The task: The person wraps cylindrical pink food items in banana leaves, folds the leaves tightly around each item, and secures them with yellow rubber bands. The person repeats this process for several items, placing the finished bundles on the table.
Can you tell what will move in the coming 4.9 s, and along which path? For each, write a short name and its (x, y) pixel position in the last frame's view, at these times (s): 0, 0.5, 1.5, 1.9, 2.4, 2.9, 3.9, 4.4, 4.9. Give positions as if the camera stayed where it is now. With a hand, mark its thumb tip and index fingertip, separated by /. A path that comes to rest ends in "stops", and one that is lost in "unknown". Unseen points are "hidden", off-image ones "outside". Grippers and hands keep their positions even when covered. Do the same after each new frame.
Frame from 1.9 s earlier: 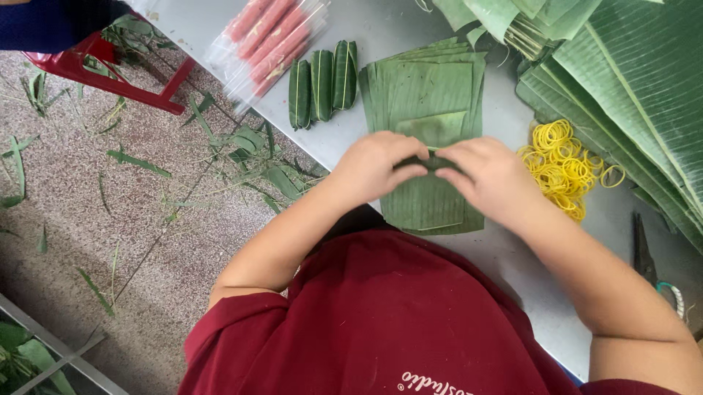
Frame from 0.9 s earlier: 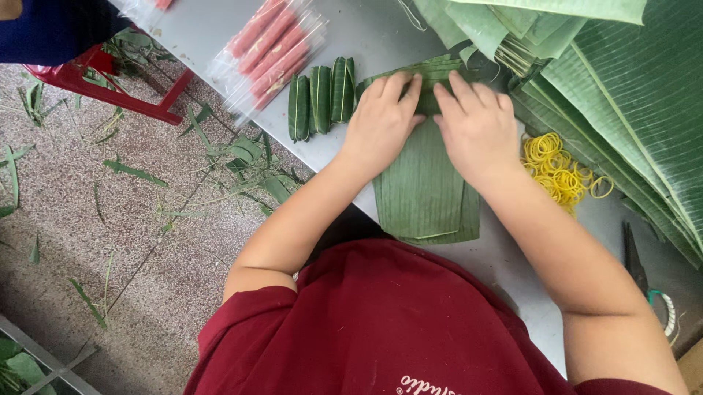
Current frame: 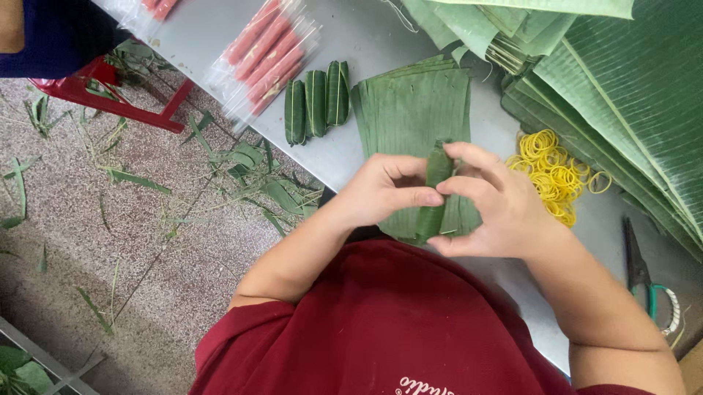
banana leaf bundle: (435, 192) (438, 182) (442, 202) (448, 220) (447, 218) (428, 206) (418, 179) (398, 191) (418, 180)
yellow rubber band: hidden hidden hidden hidden (529, 151) (457, 187) (421, 217) (387, 195) (434, 191)
left hand: (440, 199)/(451, 179) (437, 221)/(433, 152) (433, 248)/(438, 171) (431, 246)/(449, 183) (444, 256)/(445, 176) (417, 247)/(446, 168) (416, 226)/(415, 136) (429, 207)/(370, 154) (432, 214)/(413, 134)
right hand: (433, 233)/(447, 180) (447, 212)/(439, 173) (464, 192)/(457, 165) (459, 194)/(452, 189) (523, 169)/(521, 163) (469, 191)/(471, 182) (432, 225)/(437, 226) (466, 199)/(437, 160) (430, 208)/(421, 177)

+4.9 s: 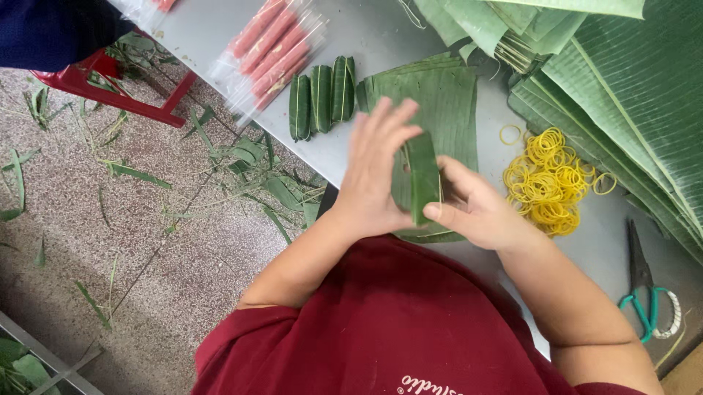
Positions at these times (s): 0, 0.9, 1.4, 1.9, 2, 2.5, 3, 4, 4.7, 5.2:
banana leaf bundle: (422, 178) (308, 97) (313, 93) stops
pale green banana leaf sheet: (566, 7) (507, 20) (467, 71) (574, 12) outside (548, 17) stops
banana leaf strip: hidden hidden hidden (58, 200) (60, 217) (380, 138) (395, 206) (429, 176) (423, 140) (429, 133)
pink sausage in plastic wrap: hidden hidden hidden hidden hidden hidden hidden hidden (280, 29) (418, 173)
left hand: (435, 213)/(418, 131) (325, 126)/(306, 74) (385, 114)/(400, 112) (22, 207)/(3, 180) (18, 225)/outside (391, 148)/(409, 151) (391, 150)/(418, 147) (360, 207)/(338, 215) (276, 38)/(264, 31) (407, 169)/(417, 161)
right hand: (433, 206)/(423, 175) (426, 61)/(416, 78) (497, 109)/(482, 109) outside/(542, 30) outside/(537, 3) (432, 163)/(430, 141) (432, 200)/(408, 181) (498, 126)/(495, 117) (417, 194)/(404, 175) (442, 180)/(427, 168)

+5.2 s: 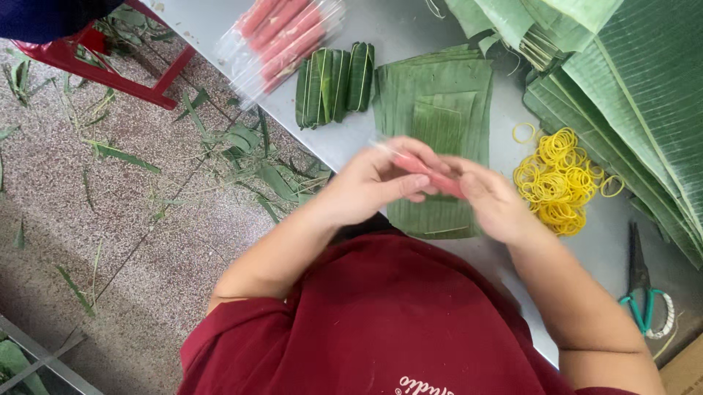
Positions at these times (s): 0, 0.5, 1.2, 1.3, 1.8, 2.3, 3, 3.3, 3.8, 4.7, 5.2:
banana leaf wrapper: (423, 208) (423, 208) (423, 208) (423, 208) (438, 183) (444, 173) (433, 166) (439, 170) (430, 173) (434, 168) (444, 186)
banana leaf strip: (442, 129) (442, 129) (443, 132) (443, 132) (442, 129) (446, 143) (451, 141) (452, 139) (452, 142) (454, 141) (450, 147)
pink sausage in plastic wrap: (426, 174) (431, 176) (421, 160) (420, 157) (412, 145) hidden hidden hidden hidden hidden hidden
left hand: (418, 171)/(427, 162) (405, 175)/(396, 178) (425, 162)/(434, 145) (428, 176)/(433, 159) (427, 230)/(433, 213) (432, 182)/(434, 169) (418, 172)/(418, 143) (418, 176)/(422, 158) (424, 190)/(432, 140) (427, 184)/(434, 138) (433, 193)/(428, 172)
right hand: (450, 182)/(433, 168) (459, 181)/(471, 191) (444, 173)/(447, 156) (445, 175)/(447, 156) (452, 165)/(443, 146) (450, 187)/(453, 167) (447, 195)/(444, 172) (447, 196)/(446, 173) (444, 199)/(448, 180) (448, 182)/(447, 162) (438, 209)/(442, 175)

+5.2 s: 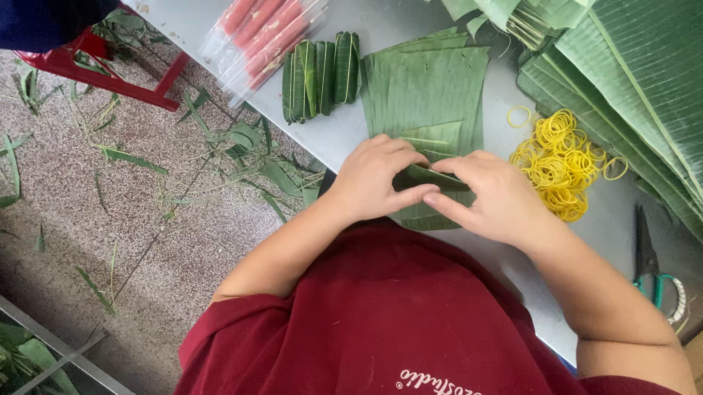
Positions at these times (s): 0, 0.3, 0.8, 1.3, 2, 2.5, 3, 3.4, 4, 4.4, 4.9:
banana leaf wrapper: (433, 179) (430, 164) (431, 155) (429, 124) (426, 101) (417, 165) (445, 185) (432, 186) (447, 205) (442, 197) (444, 214)
left hand: (425, 187)/(420, 166) (423, 181)/(416, 167) (420, 161)/(418, 147) (423, 133)/(414, 120) (424, 120)/(417, 86) (425, 176)/(427, 140) (427, 231)/(435, 132) (432, 234)/(427, 144) (425, 213)/(452, 185) (429, 224)/(439, 173) (429, 229)/(448, 175)
right hand: (430, 202)/(432, 169) (440, 186)/(435, 166) (441, 169)/(440, 151) (436, 140)/(438, 122) (445, 119)/(443, 85) (435, 192)/(432, 156) (441, 224)/(450, 156) (434, 217)/(429, 168) (435, 212)/(432, 203) (441, 213)/(443, 181) (458, 188)/(452, 176)

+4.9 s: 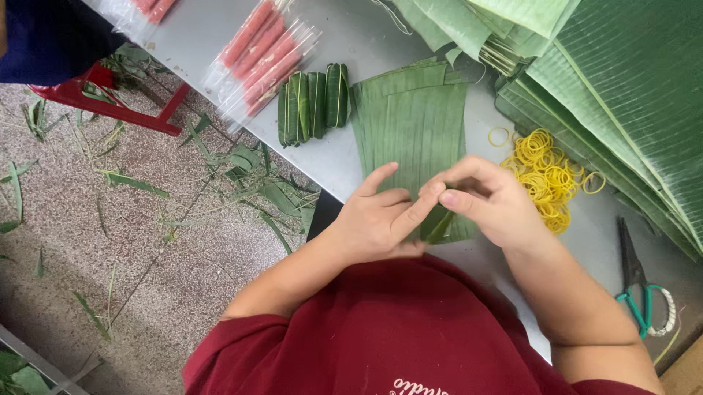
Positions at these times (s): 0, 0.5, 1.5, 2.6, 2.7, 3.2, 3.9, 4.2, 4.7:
banana leaf wrapper: (437, 222) (430, 206) (411, 193) (369, 145) (391, 180) (408, 170) (413, 209) (380, 222) (329, 96)
pale green banana leaf sheet: (527, 14) (527, 14) (527, 14) (527, 14) (527, 14) (527, 14) (527, 14) (527, 14) (468, 38)
yellow rubber band: (499, 136) (497, 137) (439, 180) (406, 193) (391, 185) (402, 179) (436, 224) (401, 191) (336, 94)
left hand: (424, 237)/(440, 184) (436, 242)/(421, 168) (399, 232)/(424, 155) (401, 185)/(380, 123) (413, 200)/(369, 136) (419, 212)/(393, 133) (427, 249)/(422, 156) (384, 247)/(393, 157) (331, 132)/(331, 83)
right hand: (450, 197)/(444, 186) (482, 151)/(489, 143) (447, 200)/(449, 193) (455, 248)/(427, 240) (494, 206)/(447, 182) (418, 215)/(410, 177) (438, 198)/(430, 157) (445, 158)/(430, 167) (476, 63)/(473, 77)

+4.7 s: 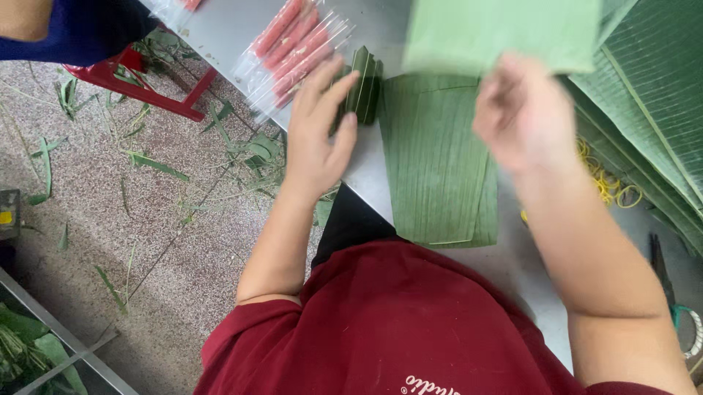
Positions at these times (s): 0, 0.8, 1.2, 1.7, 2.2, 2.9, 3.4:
pale green banana leaf sheet: (502, 33) (406, 78) (339, 98) (284, 119) (127, 171) (417, 214) (434, 202)
left hand: (354, 125)/(356, 76) (339, 95)/(371, 79) (366, 110)/(373, 96) (300, 119)/(323, 92) (115, 162)/(82, 127) (394, 154)/(417, 158) (434, 209)/(433, 200)
right hand: (504, 60)/(501, 75) (473, 129)/(466, 127) (493, 131)/(463, 145) (434, 168)/(431, 174) (416, 202)/(406, 162) (428, 250)/(407, 211) (457, 186)/(458, 172)

